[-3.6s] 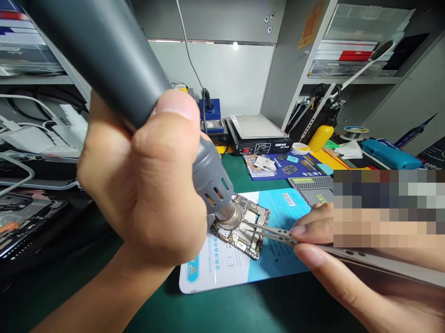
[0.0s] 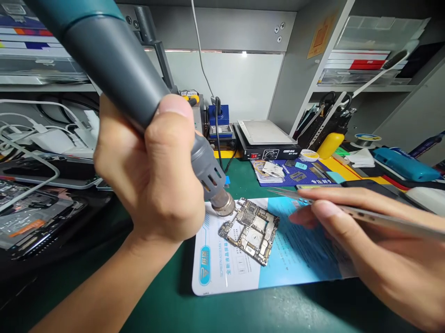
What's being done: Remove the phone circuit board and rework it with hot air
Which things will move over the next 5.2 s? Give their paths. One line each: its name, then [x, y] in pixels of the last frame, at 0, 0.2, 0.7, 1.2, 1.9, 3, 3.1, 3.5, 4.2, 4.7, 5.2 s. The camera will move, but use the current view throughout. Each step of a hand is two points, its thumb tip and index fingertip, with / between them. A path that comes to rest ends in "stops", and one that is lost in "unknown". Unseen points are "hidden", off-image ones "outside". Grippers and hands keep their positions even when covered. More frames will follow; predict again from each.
gray and teal hot air gun: [136, 85] [137, 87] [138, 86] [135, 89] [161, 99] stops
long metal tweezers: [355, 213] [324, 237] [334, 240] [344, 243] [318, 281] [309, 284] [309, 281] [313, 287] stops
left hand: [174, 112]/[189, 128] [178, 96]/[167, 104] [179, 114]/[188, 120] [173, 101]/[181, 116] [201, 114]/[190, 125] [198, 116]/[190, 123] [204, 113]/[191, 123] [203, 114]/[189, 122] [205, 112]/[191, 125] [208, 115]/[192, 127] [207, 116]/[192, 125]
right hand: [321, 211]/[296, 199] [298, 237]/[278, 213] unknown

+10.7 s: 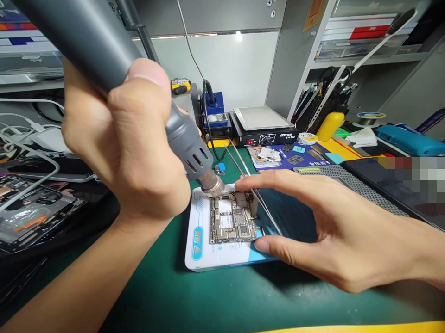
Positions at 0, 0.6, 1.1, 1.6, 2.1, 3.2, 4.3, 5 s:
gray and teal hot air gun: hidden hidden [127, 72] [131, 78] [124, 66] [124, 64] [108, 52] [114, 57]
long metal tweezers: [254, 191] [268, 195] [312, 177] [315, 218] [300, 234] [300, 236] [301, 235] [300, 185]
right hand: [261, 240]/[240, 190] [251, 253]/[247, 191] [271, 189]/[271, 163] [296, 216]/[279, 224] [292, 233]/[271, 242] [288, 231]/[256, 239] [290, 238]/[262, 242] [279, 186]/[263, 185]

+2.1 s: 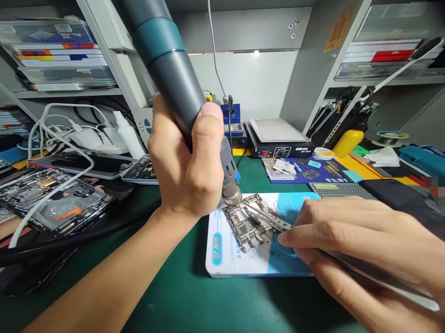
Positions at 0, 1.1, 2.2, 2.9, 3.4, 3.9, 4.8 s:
gray and teal hot air gun: [181, 91] [180, 88] [170, 80] [174, 83] [182, 91] [188, 93] [189, 95]
long metal tweezers: [323, 251] [323, 253] [324, 252] [324, 202] [338, 240] [334, 246] [333, 246]
left hand: [214, 109]/[213, 118] [211, 110]/[211, 117] [202, 99]/[204, 115] [206, 96]/[207, 111] [214, 109]/[203, 113] [219, 114]/[208, 114] [221, 114]/[215, 118]
right hand: [313, 249]/[293, 256] [309, 247]/[278, 250] [310, 254]/[285, 254] [301, 201]/[285, 199] [315, 232]/[294, 235] [315, 240]/[294, 251] [313, 237]/[279, 234]

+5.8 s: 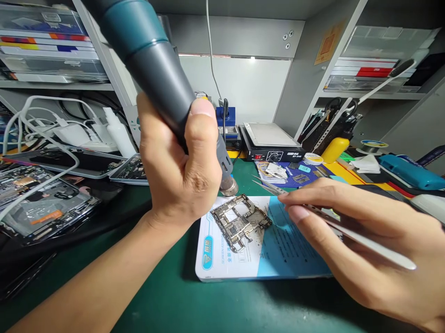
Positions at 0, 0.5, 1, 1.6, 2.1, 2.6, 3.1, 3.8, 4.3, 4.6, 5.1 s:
gray and teal hot air gun: [165, 85] [177, 91] [180, 93] [181, 94] [182, 94] [182, 95] [181, 92] [174, 87] [184, 92] [185, 92] [187, 93]
long metal tweezers: [330, 223] [349, 234] [342, 221] [362, 252] [354, 256] [350, 268] [346, 269] [339, 215] [329, 240] [341, 216] [336, 212]
left hand: [202, 113]/[197, 112] [210, 114]/[207, 120] [214, 115]/[208, 121] [209, 118]/[205, 121] [213, 118]/[210, 122] [213, 114]/[214, 123] [210, 115]/[216, 122] [204, 108]/[207, 117] [214, 112]/[211, 121] [217, 109]/[211, 122] [221, 110]/[212, 122]
right hand: [299, 212]/[290, 208] [310, 220]/[307, 237] [302, 205]/[306, 220] [302, 232]/[313, 255] [309, 240]/[312, 264] [314, 255]/[307, 274] [315, 259]/[307, 283] [294, 201]/[285, 211] [285, 241]/[277, 253] [298, 204]/[300, 230] [303, 193]/[307, 218]

